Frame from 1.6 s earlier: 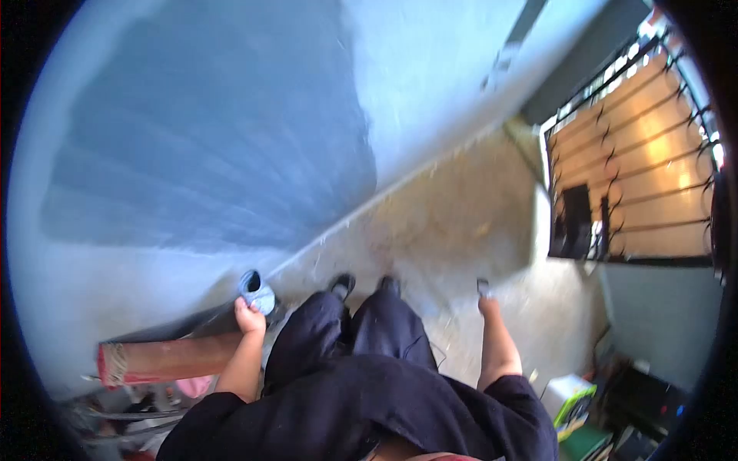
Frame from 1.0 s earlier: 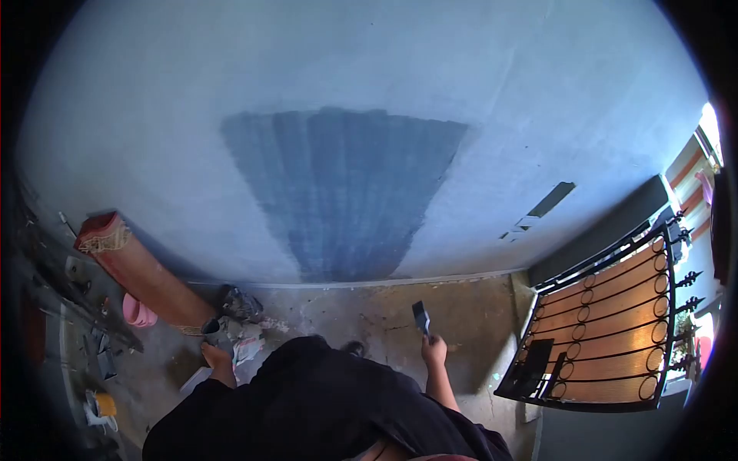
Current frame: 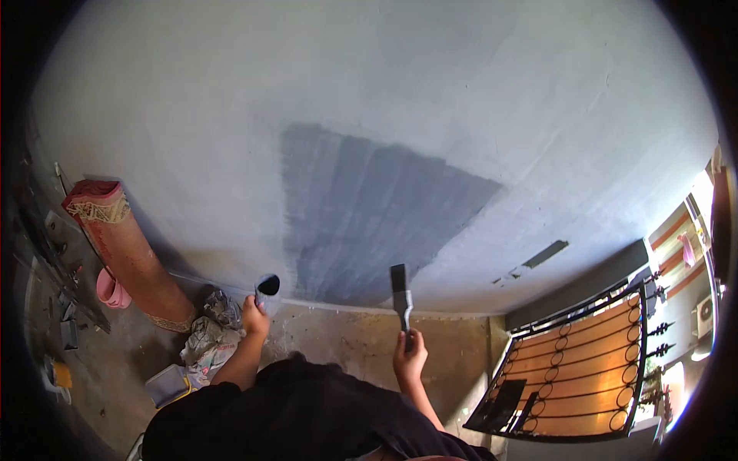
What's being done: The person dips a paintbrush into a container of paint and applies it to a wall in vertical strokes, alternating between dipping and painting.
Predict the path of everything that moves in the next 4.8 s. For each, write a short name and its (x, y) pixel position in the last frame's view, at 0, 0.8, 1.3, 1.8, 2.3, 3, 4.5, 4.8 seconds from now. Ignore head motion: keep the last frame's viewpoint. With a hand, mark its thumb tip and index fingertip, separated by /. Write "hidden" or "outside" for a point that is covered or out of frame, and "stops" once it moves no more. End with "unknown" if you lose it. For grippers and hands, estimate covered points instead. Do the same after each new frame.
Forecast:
gray paint-covered paintbrush: (402, 304) (384, 192) (488, 209) (508, 217) (443, 242) hidden (358, 358) (341, 332)
gray paint jug with handle: (268, 293) (218, 343) (218, 324) (245, 294) (237, 325) (215, 358) (175, 326) (186, 316)
left hand: (258, 305)/(253, 297) (217, 352)/(204, 349) (220, 332)/(206, 327) (242, 300)/(234, 295) (234, 336)/(225, 331) (213, 368)/(205, 364) (171, 333)/(165, 328) (181, 324)/(176, 321)
right hand: (401, 334)/(407, 332) (408, 225)/(412, 211) (503, 238)/(509, 228) (519, 246)/(524, 239) (455, 272)/(460, 261) (400, 410)/(408, 413) (357, 369)/(358, 376) (346, 345)/(348, 351)

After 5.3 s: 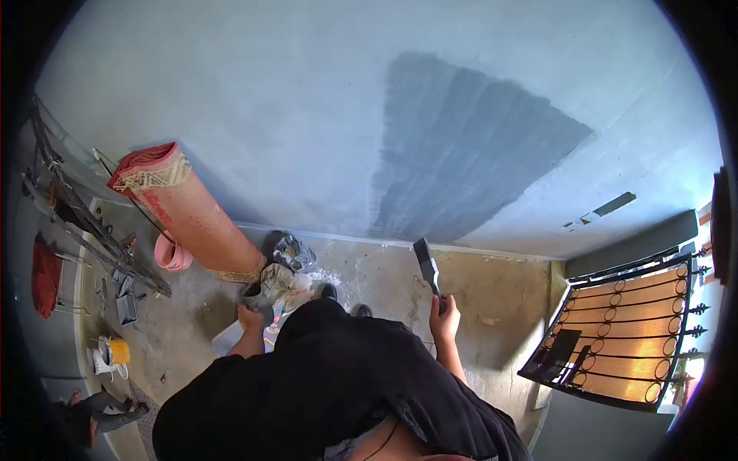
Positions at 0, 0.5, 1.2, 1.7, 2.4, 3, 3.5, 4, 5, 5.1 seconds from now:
gray paint-covered paintbrush: (430, 273) (402, 267) (395, 244) (349, 230) (284, 192) (296, 173) (329, 201) (349, 246) (345, 220) (351, 210)
gray paint jug with handle: (258, 302) (260, 290) (310, 239) (310, 224) (282, 173) (296, 173) (322, 200) (331, 212) (324, 226) (324, 220)
left hand: (254, 309)/(246, 305) (255, 299)/(246, 296) (294, 249)/(290, 239) (289, 226)/(290, 211) (258, 182)/(264, 167) (268, 174)/(276, 161) (293, 196)/(303, 181) (301, 221)/(316, 205) (311, 239)/(307, 224) (313, 232)/(309, 219)
right hand: (435, 297)/(440, 299) (414, 286)/(420, 287) (412, 268)/(418, 265) (376, 258)/(382, 248) (308, 214)/(309, 204) (301, 195)/(304, 178) (331, 230)/(340, 198) (339, 261)/(335, 211) (329, 244)/(320, 200) (328, 244)/(323, 187)

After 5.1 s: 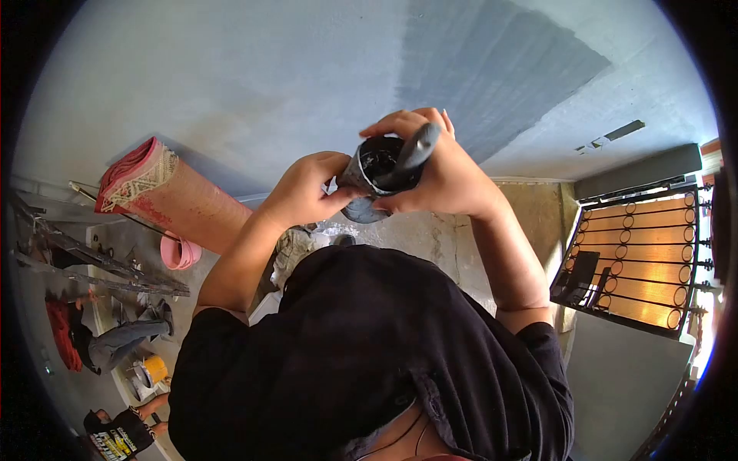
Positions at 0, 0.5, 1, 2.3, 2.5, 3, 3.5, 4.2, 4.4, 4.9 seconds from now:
gray paint-covered paintbrush: (408, 159) (379, 101) (360, 111) (371, 134) (350, 133) (331, 151) (355, 186) (284, 197) (282, 182) (357, 161)
gray paint jug with handle: (376, 176) (363, 143) (355, 155) (373, 196) (356, 193) (345, 212) (353, 231) (287, 185) (289, 176) (330, 159)
left hand: (360, 193)/(352, 178) (349, 166)/(339, 153) (342, 173)/(331, 163) (364, 221)/(351, 215) (346, 220)/(336, 214) (336, 241)/(321, 240) (344, 258)/(331, 251) (259, 205)/(258, 177) (257, 193)/(260, 166) (299, 175)/(306, 149)
right hand: (391, 204)/(374, 136) (579, 208)/(511, 87) (585, 231)/(574, 164) (398, 231)/(449, 150) (401, 230)/(442, 156) (557, 225)/(495, 164) (498, 197)/(476, 219) (293, 233)/(294, 203) (291, 218)/(289, 190) (362, 171)/(370, 162)

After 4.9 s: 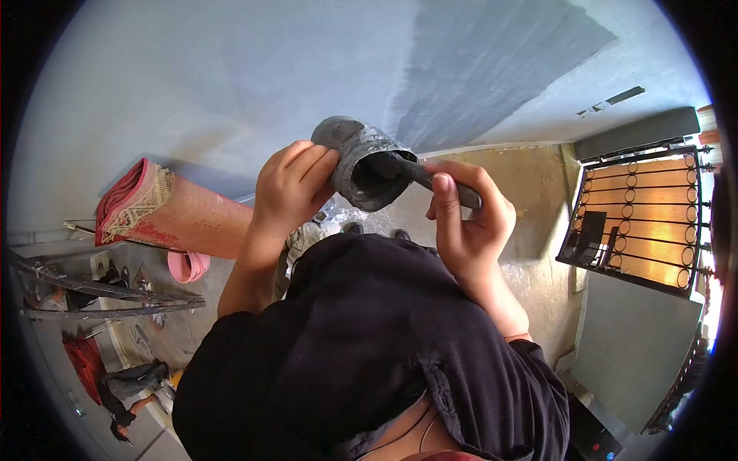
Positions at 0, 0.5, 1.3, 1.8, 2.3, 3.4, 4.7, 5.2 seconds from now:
gray paint-covered paintbrush: (413, 172) (429, 206) (461, 215) (456, 212) (462, 197) (484, 208) (523, 215) (514, 239)
gray paint jug with handle: (362, 161) (402, 180) (426, 194) (416, 191) (401, 184) (411, 190) (402, 182) (401, 186)
left hand: (327, 182)/(335, 154) (371, 199)/(378, 175) (392, 221)/(399, 194) (381, 215)/(389, 188) (371, 204)/(379, 180) (372, 207)/(391, 181) (371, 202)/(379, 177) (361, 198)/(380, 175)
right hand: (420, 182)/(428, 172) (433, 240)/(435, 217) (474, 237)/(479, 223) (467, 235)/(476, 218) (520, 205)/(509, 200) (469, 224)/(495, 207) (544, 242)/(558, 229) (528, 267)/(531, 248)

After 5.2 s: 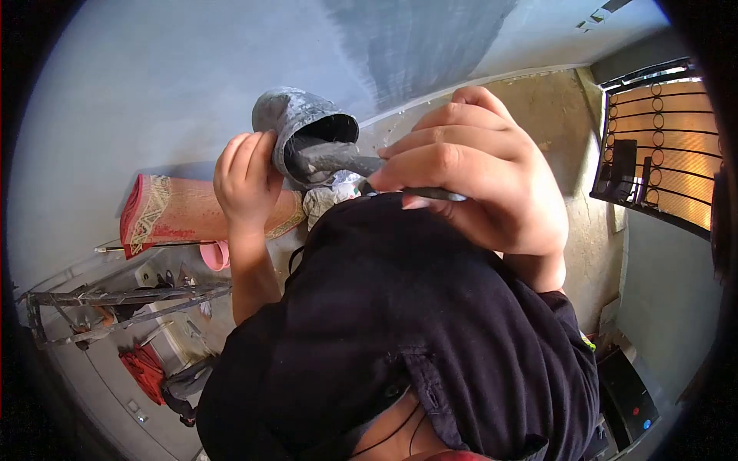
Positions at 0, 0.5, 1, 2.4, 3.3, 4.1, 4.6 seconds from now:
gray paint-covered paintbrush: (357, 164) (370, 117) (373, 127) (373, 111) (420, 117) (414, 141) (422, 146)
gray paint jug with handle: (304, 135) (293, 128) (304, 129) (312, 115) (310, 116) (306, 130) (311, 135)
left hand: (268, 159)/(270, 132) (271, 156)/(265, 131) (278, 157)/(273, 131) (288, 147)/(280, 121) (288, 137)/(278, 123) (289, 152)/(276, 139) (292, 159)/(281, 145)
right hand: (409, 205)/(397, 172) (455, 98)/(453, 88) (468, 97)/(470, 105) (475, 90)/(474, 105) (441, 119)/(460, 115) (435, 133)/(456, 125) (462, 130)/(474, 122)

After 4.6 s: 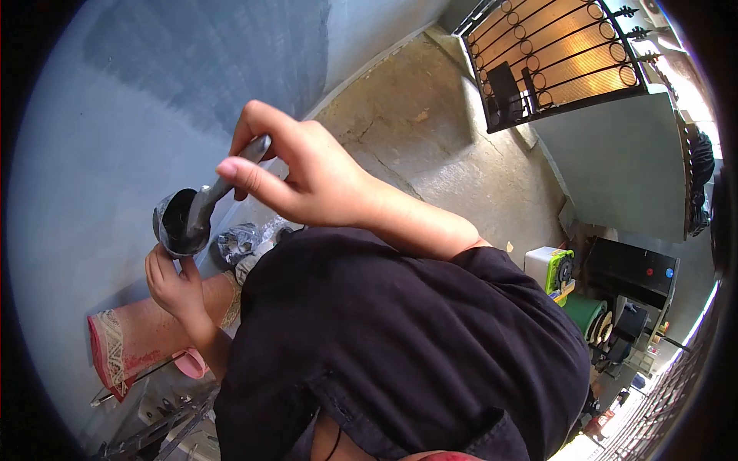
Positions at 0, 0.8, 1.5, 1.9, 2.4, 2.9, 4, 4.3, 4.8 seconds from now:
gray paint-covered paintbrush: (206, 202) (211, 208) (187, 218) (185, 172) (169, 177) (186, 145) (143, 96) (169, 114) (201, 138)
gray paint jug with handle: (182, 222) (183, 227) (176, 235) (154, 231) (130, 209) (121, 236) (141, 241) (144, 240) (171, 238)
left hand: (178, 249)/(164, 242) (182, 255)/(166, 249) (179, 265)/(161, 254) (161, 259)/(143, 250) (140, 236)/(127, 235) (130, 260)/(120, 259) (145, 267)/(135, 263) (147, 263)/(137, 260) (171, 252)/(162, 248)
right hand: (225, 171)/(244, 155) (221, 185)/(239, 165) (215, 173)/(231, 167) (253, 100)/(240, 116) (231, 161)/(221, 151) (215, 178)/(211, 181) (156, 124)/(160, 126) (181, 137)/(185, 139) (211, 156)/(214, 154)

